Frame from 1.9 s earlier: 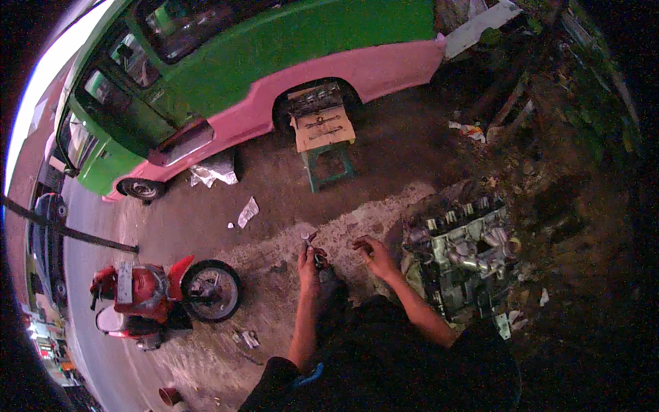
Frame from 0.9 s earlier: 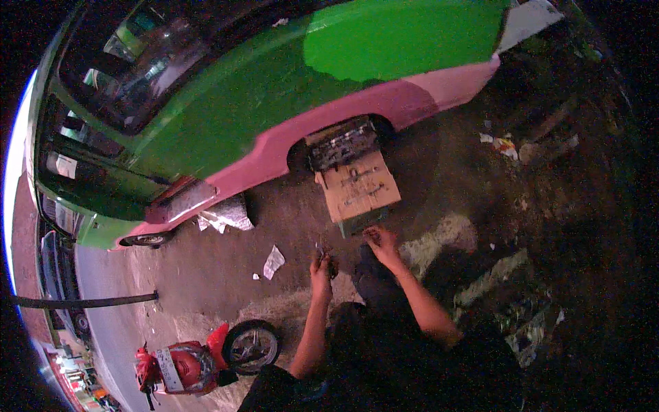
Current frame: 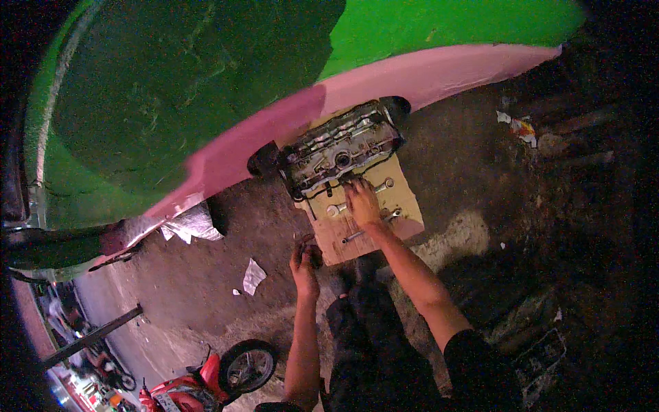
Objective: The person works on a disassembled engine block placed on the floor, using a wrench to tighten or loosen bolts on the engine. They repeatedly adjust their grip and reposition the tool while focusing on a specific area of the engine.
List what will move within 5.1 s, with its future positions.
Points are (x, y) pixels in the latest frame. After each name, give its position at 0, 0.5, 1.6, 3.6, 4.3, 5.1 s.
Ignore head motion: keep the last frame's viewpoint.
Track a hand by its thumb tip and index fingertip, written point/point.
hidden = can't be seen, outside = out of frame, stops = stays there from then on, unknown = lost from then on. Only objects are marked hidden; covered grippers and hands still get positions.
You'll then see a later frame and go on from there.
silver open-end wrench: (301, 244) (304, 254) (343, 323) outside outside (445, 411)
small metal bolt: hidden (351, 177) (374, 319) outside outside hidden
left hand: (307, 248)/(307, 238) (307, 260)/(308, 252) (369, 323)/(365, 313) outside outside (454, 410)/(454, 406)
right hand: (350, 196)/(348, 185) (347, 187)/(349, 178) (383, 329)/(385, 321) outside outside (489, 398)/(493, 396)

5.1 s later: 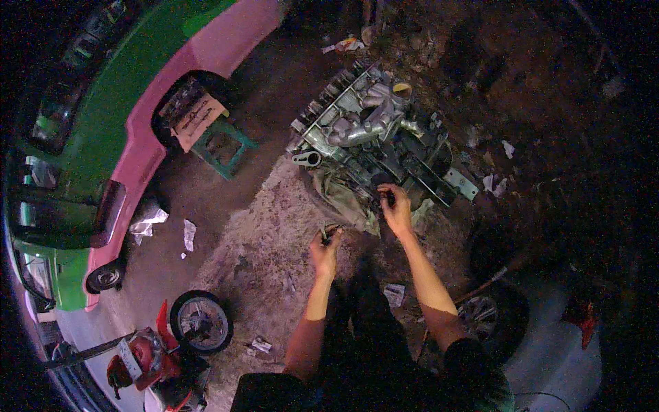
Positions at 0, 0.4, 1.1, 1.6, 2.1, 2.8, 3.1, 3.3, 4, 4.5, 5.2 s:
silver open-end wrench: (324, 236) (340, 212) (347, 202) stops
left hand: (339, 232)/(336, 228) (352, 211)/(349, 208) (356, 207)/(352, 202) (360, 203)/(353, 200) (362, 205)/(351, 202) (361, 207)/(352, 208) (357, 203)/(354, 201) stops

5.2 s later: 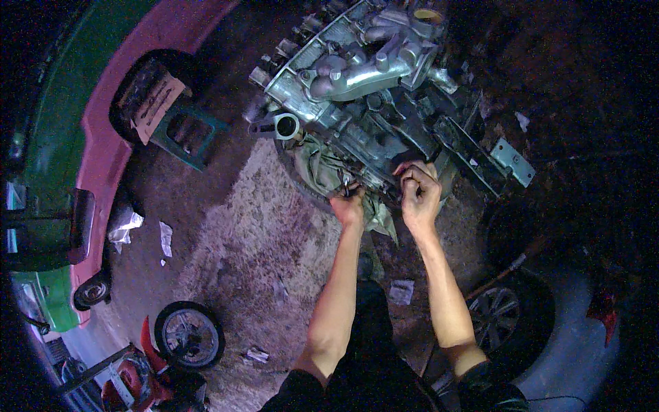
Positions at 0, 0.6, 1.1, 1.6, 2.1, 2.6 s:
silver open-end wrench: (346, 187) (343, 192) (322, 216) (294, 292) (284, 269) (316, 214)
left hand: (361, 189)/(354, 182) (360, 193)/(352, 183) (328, 218)/(333, 210) (302, 287)/(302, 277) (300, 259)/(300, 248) (319, 222)/(326, 217)
right hand: (409, 180)/(402, 180) (407, 180)/(400, 180) (405, 182)/(395, 180) (404, 222)/(396, 205) (404, 233)/(402, 211) (398, 186)/(394, 170)

